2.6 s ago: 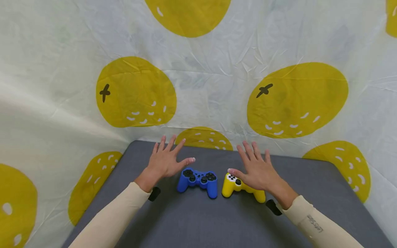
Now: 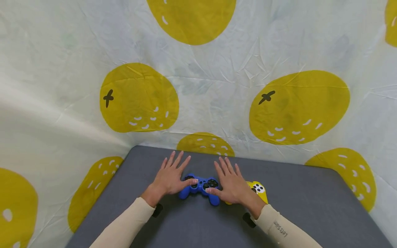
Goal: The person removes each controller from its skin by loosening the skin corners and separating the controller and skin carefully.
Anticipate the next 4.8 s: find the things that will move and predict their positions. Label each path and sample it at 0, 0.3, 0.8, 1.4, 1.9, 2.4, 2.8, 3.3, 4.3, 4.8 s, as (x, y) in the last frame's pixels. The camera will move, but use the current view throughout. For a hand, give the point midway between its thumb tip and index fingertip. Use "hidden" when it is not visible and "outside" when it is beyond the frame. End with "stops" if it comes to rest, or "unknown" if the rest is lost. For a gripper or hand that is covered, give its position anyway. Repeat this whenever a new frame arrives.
blue game controller in silicone skin: (200, 185) (200, 185) (200, 185) (200, 185) (200, 185) (200, 184) (200, 184) (200, 184) (201, 178) (204, 176)

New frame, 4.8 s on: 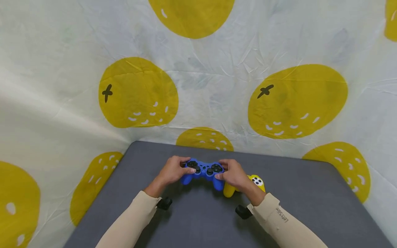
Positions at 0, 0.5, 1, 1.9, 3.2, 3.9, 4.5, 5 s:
blue game controller in silicone skin: (204, 169) (204, 165) (203, 162) (203, 157) (203, 152) stops
left hand: (197, 165) (196, 161) (195, 157) (194, 152) (195, 148) stops
right hand: (221, 169) (221, 166) (221, 162) (220, 156) (221, 152) stops

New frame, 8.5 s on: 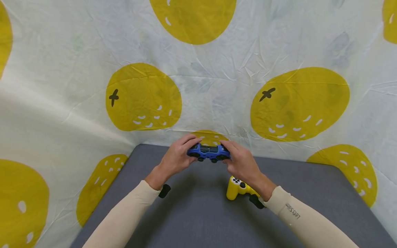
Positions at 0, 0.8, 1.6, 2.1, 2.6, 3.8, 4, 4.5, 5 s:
left hand: (204, 150) (204, 151) (206, 154) (207, 155) (205, 156) (205, 151) (205, 153) (204, 158) (203, 161)
right hand: (226, 151) (225, 151) (228, 151) (229, 152) (226, 152) (224, 155) (223, 155) (222, 160) (222, 164)

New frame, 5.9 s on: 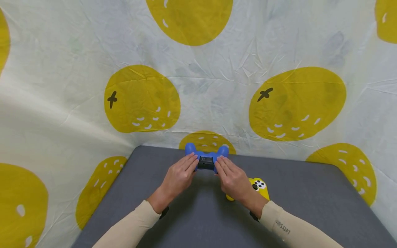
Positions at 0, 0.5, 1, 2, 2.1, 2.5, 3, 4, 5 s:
blue game controller in silicone skin: (207, 160) (206, 162) (205, 165) (203, 169) (203, 170) (202, 171) stops
left hand: (201, 167) (201, 169) (199, 171) (198, 175) (198, 176) (198, 177) stops
right hand: (218, 168) (218, 171) (216, 172) (215, 176) (215, 177) (215, 178) (216, 179) stops

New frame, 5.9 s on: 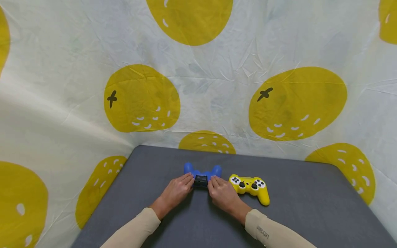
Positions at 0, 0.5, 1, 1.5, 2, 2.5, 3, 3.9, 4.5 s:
right hand: (214, 186) (214, 188) (212, 188) (212, 187) (211, 187) (221, 186) (220, 183) (209, 191) (222, 190)

